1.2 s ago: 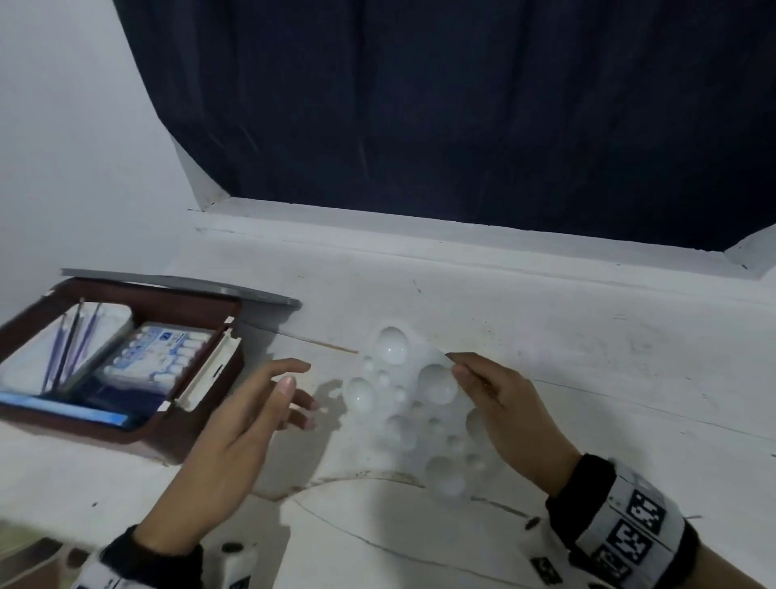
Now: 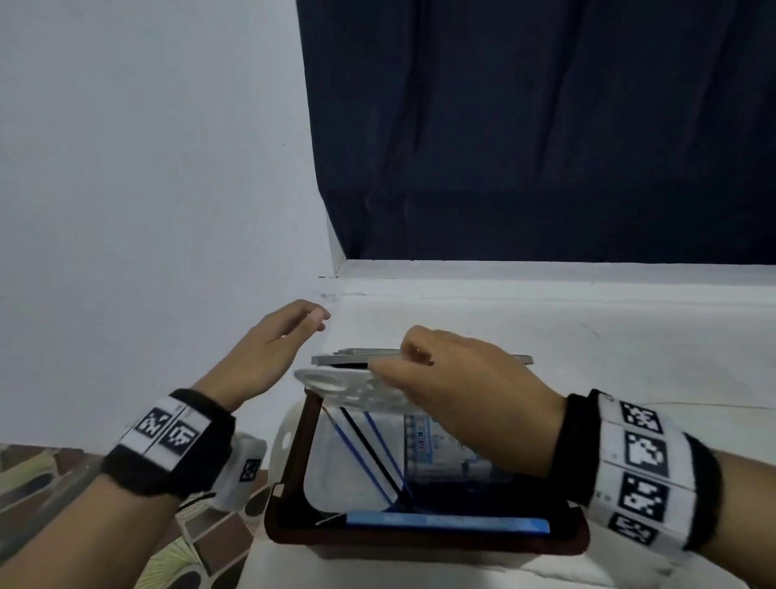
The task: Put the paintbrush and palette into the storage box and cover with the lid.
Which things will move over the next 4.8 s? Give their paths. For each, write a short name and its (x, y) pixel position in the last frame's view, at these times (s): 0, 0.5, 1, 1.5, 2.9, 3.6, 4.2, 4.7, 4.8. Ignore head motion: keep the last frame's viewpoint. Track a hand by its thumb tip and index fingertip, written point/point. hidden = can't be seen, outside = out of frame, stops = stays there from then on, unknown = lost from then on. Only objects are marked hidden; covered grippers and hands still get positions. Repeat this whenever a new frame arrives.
white paint palette: (370, 390) (381, 438) (388, 459) hidden hidden hidden hidden hidden hidden
gray plastic lid: (382, 355) (428, 357) (390, 367) (413, 443) (421, 444) (417, 443) (410, 448) (416, 455) (416, 454)
brown storage box: (422, 471) (422, 471) (422, 471) (422, 471) (422, 471) (416, 554) (428, 557) (417, 502) (415, 493)
left hand: (317, 308)/(332, 319) (353, 356)/(361, 358) (335, 421)/(348, 411) (321, 549)/(341, 530) (296, 454)/(300, 417) (321, 443)/(312, 394) (303, 439)/(307, 414) (325, 437)/(335, 415) (333, 435)/(340, 414)
right hand: (415, 392)/(380, 373) (413, 484)/(372, 482) (434, 411)/(423, 396) (500, 478)/(498, 453) (545, 429)/(519, 423) (521, 431)/(523, 395) (537, 419)/(530, 389) (524, 426)/(528, 383) (512, 428)/(526, 381)

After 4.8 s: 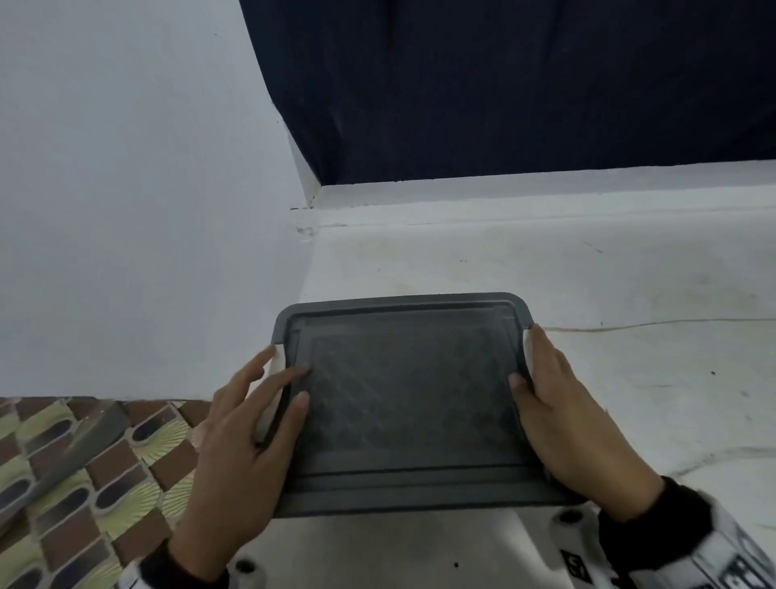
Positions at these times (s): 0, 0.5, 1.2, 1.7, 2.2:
gray plastic lid: (406, 396) (396, 309) (401, 214) (403, 197) (397, 186)
brown storage box: (405, 435) (390, 387) (399, 264) (403, 241) (398, 231)
left hand: (304, 398)/(313, 372) (322, 304)/(307, 274) (345, 207)/(327, 189) (354, 191)/(342, 172) (330, 166)/(332, 168)
right hand: (508, 371)/(525, 318) (467, 293)/(502, 267) (455, 197)/(482, 185) (455, 180)/(477, 168) (460, 177)/(475, 163)

